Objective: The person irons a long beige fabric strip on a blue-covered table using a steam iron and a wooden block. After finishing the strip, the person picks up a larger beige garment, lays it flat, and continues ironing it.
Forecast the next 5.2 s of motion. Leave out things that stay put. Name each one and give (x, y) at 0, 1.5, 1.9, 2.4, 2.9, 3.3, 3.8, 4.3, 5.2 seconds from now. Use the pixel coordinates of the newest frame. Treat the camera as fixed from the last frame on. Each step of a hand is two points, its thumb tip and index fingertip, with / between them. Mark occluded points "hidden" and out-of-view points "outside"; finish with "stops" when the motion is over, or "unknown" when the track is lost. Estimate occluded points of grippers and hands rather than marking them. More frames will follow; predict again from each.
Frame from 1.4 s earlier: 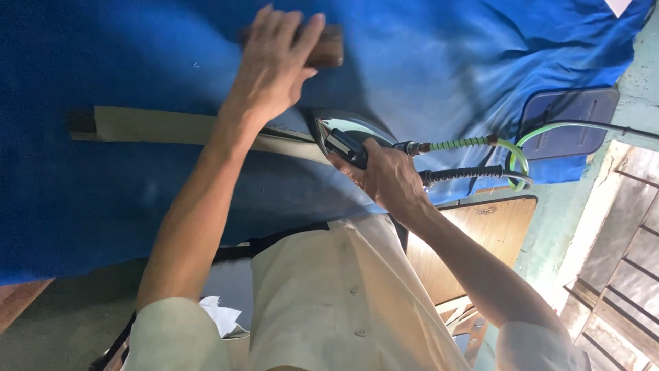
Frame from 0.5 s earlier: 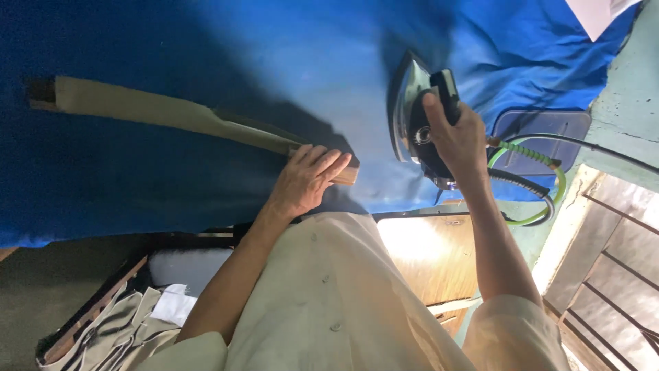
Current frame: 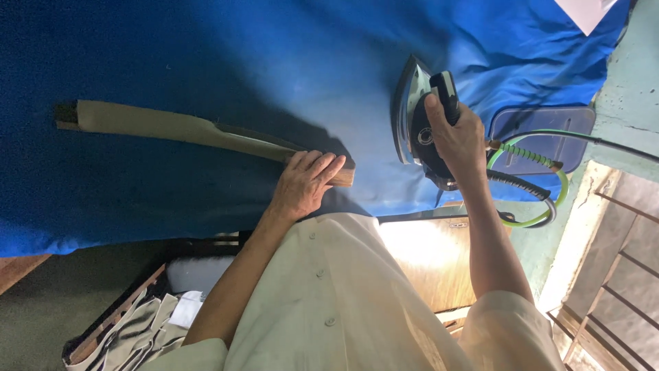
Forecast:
black and chrome steam iron: (424, 120) (285, 177) (290, 167) (279, 162) (273, 169) (263, 163) (259, 155) (255, 153) (248, 151)
brown wooden block: (320, 170) (286, 21) stops
long beige fabric strip: (201, 131) (214, 132) (210, 137) (208, 139) (206, 139) (206, 139) (202, 136) (194, 132) (186, 132)
left hand: (332, 182)/(345, 161) (242, 142)/(229, 137) (243, 137)/(227, 136) (238, 133)/(216, 134) (229, 134)/(215, 136) (226, 134)/(208, 135) (221, 131)/(201, 131) (213, 127)/(192, 128) (198, 126)/(177, 127)
right hand: (433, 94)/(438, 129) (274, 224)/(286, 205) (283, 214)/(292, 201) (270, 208)/(284, 196) (269, 223)/(271, 205) (262, 211)/(265, 193) (255, 206)/(260, 188) (250, 202)/(257, 188) (245, 194)/(255, 182)

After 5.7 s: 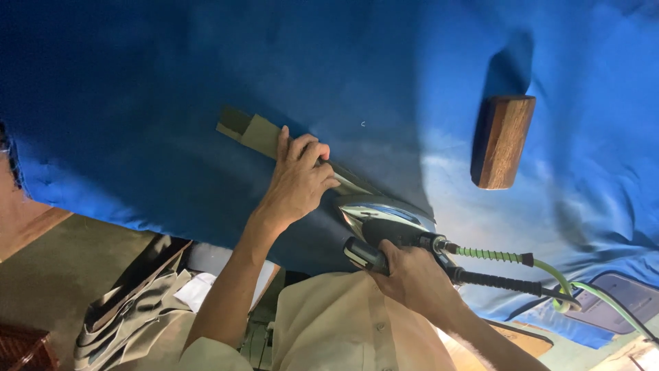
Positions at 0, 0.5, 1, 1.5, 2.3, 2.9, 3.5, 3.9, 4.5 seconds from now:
black and chrome steam iron: (388, 225) (387, 223) (393, 234) (385, 213) (375, 222) (375, 201) (398, 211) (391, 193) (394, 177)
brown wooden block: (504, 142) (504, 142) (504, 142) (504, 142) (504, 142) (504, 142) (498, 144) (454, 100) (354, 231)
left hand: (339, 181)/(326, 179) (341, 182)/(327, 177) (343, 180)/(326, 174) (337, 177)/(321, 167) (328, 169)/(310, 165) (350, 135)/(335, 124) (480, 144)/(527, 140) (439, 104)/(479, 92) (344, 230)/(372, 223)
right hand: (367, 269)/(388, 261) (368, 271)/(388, 265) (383, 280)/(397, 274) (359, 269)/(399, 251) (347, 285)/(384, 263) (344, 230)/(382, 236) (354, 216)/(394, 234) (356, 207)/(395, 222) (361, 202)/(399, 205)

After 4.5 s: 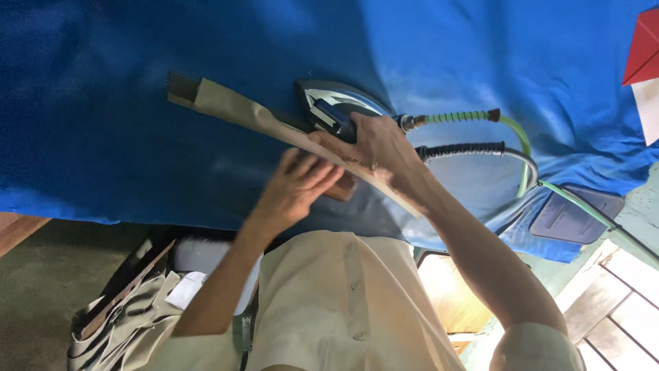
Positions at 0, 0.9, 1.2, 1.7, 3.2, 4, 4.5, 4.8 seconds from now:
black and chrome steam iron: (346, 112) (479, 121) (439, 185) (381, 207) (326, 160) (314, 151) (305, 153) (303, 152)
brown wooden block: (321, 177) outside stops
long beige fabric strip: (301, 137) (301, 137) (308, 144) (310, 149) (304, 145) (299, 137) (295, 136) (292, 140)
left hand: (313, 182)/(337, 168) (340, 144)/(349, 134) (348, 164)/(353, 159) (352, 159)/(351, 157) (285, 122)/(263, 123) (267, 117)/(243, 116) (262, 117)/(239, 114) (245, 120)/(234, 116)
right hand: (319, 141)/(357, 142) (483, 98)/(487, 129) (431, 198)/(448, 203) (368, 238)/(381, 233) (319, 200)/(321, 190) (314, 199)/(318, 184) (305, 194)/(304, 183) (308, 197)/(307, 186)

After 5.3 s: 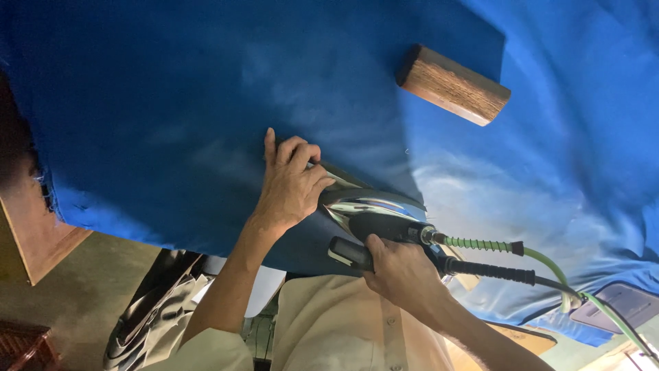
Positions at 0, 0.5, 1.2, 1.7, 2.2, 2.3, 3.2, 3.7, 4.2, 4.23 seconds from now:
black and chrome steam iron: (378, 220) (374, 223) (369, 207) (371, 207) (367, 205) (366, 205) (355, 213) (343, 193) (334, 184) (332, 182)
long beige fabric strip: (348, 182) (348, 185) (331, 171) (329, 170) (327, 167) (327, 167) (331, 175) (310, 158) (417, 244) (361, 211)
left hand: (334, 182)/(322, 178) (334, 176)/(312, 173) (313, 173)/(300, 168) (311, 170)/(298, 164) (308, 164)/(295, 167) (307, 163)/(295, 165) (301, 162)/(288, 162) (297, 153)/(270, 151) (294, 134)/(268, 139) (293, 128)/(267, 135)
right hand: (375, 266)/(380, 257) (370, 267)/(375, 260) (365, 255)/(380, 248) (364, 253)/(381, 249) (358, 252)/(375, 247) (357, 251)/(372, 246) (355, 259)/(358, 251) (320, 250)/(350, 232) (298, 232)/(341, 219) (297, 227)/(340, 217)

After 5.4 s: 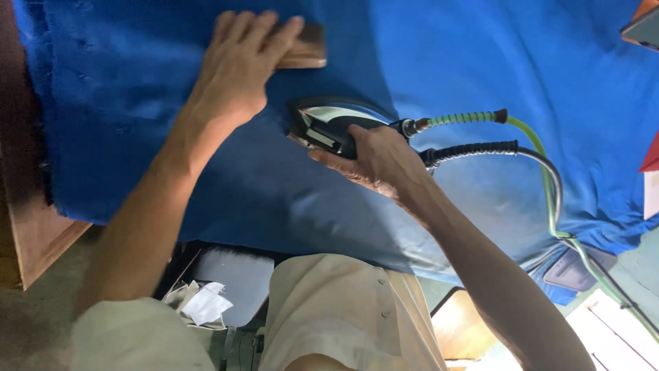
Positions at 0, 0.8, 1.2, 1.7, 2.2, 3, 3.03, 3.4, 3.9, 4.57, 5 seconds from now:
black and chrome steam iron: (343, 126) (340, 125) (341, 120) (406, 132) (432, 235) (413, 212) (413, 211) (405, 199) (396, 208) (386, 200) (384, 198)
brown wooden block: (278, 46) (209, 103) (212, 125) (316, 154) (310, 140) (310, 140) (310, 140) (279, 95) (266, 85) stops
long beige fabric strip: (373, 188) (373, 188) (373, 188) (373, 188) (398, 188) (403, 178) (403, 178) (403, 178) (393, 177) (386, 166) (390, 166)
left hand: (257, 77)/(297, 24) (247, 116)/(216, 67) (247, 140)/(222, 97) (332, 172)/(354, 147) (368, 170)/(371, 169) (376, 159)/(378, 156) (377, 160)/(378, 152) (338, 127)/(343, 101) (358, 159)/(353, 159) (340, 155)/(341, 141) (358, 152)/(350, 148)
right hand: (317, 157)/(362, 157) (312, 157)/(358, 158) (311, 151)/(355, 154) (390, 121)/(410, 149) (407, 257)/(433, 253) (384, 242)/(406, 244) (383, 241)/(405, 242) (376, 234)/(400, 232) (370, 256)/(395, 243) (358, 242)/(383, 231) (354, 239)/(380, 232)

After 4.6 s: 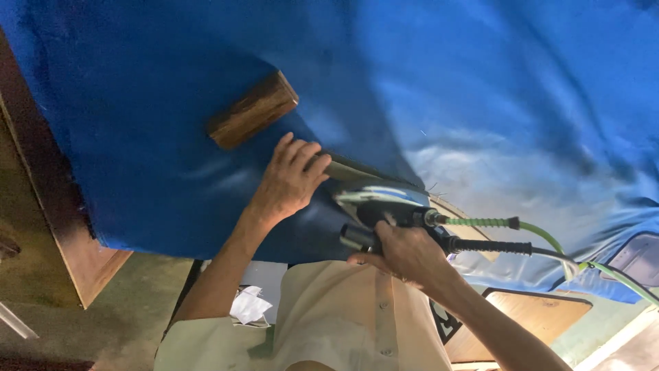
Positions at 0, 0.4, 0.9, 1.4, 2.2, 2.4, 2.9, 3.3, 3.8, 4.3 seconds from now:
black and chrome steam iron: (385, 209) (381, 207) (383, 206) (379, 201) (364, 191) (362, 187) (359, 177) (352, 171) (347, 148) (447, 166)
brown wooden block: (252, 110) (252, 110) (252, 110) (252, 110) (252, 110) (252, 110) (252, 110) (255, 107) (238, 129) (321, 158)
long beige fabric strip: (376, 177) (379, 177) (379, 174) (363, 167) (335, 156) (331, 153) (439, 226) stops
left hand: (328, 170)/(327, 156) (345, 166)/(339, 162) (345, 167)/(339, 168) (324, 162)/(311, 157) (317, 153)/(301, 157) (316, 152)/(299, 156) (284, 134)/(265, 144) (278, 116)/(244, 83) (275, 150)/(255, 113) (350, 183)/(364, 162)
right hand: (357, 256)/(385, 241) (352, 253)/(381, 243) (352, 253)/(380, 242) (353, 242)/(379, 233) (337, 242)/(366, 225) (334, 237)/(363, 223) (330, 225)/(360, 213) (324, 208)/(361, 200) (314, 182)/(359, 177) (404, 182)/(434, 186)

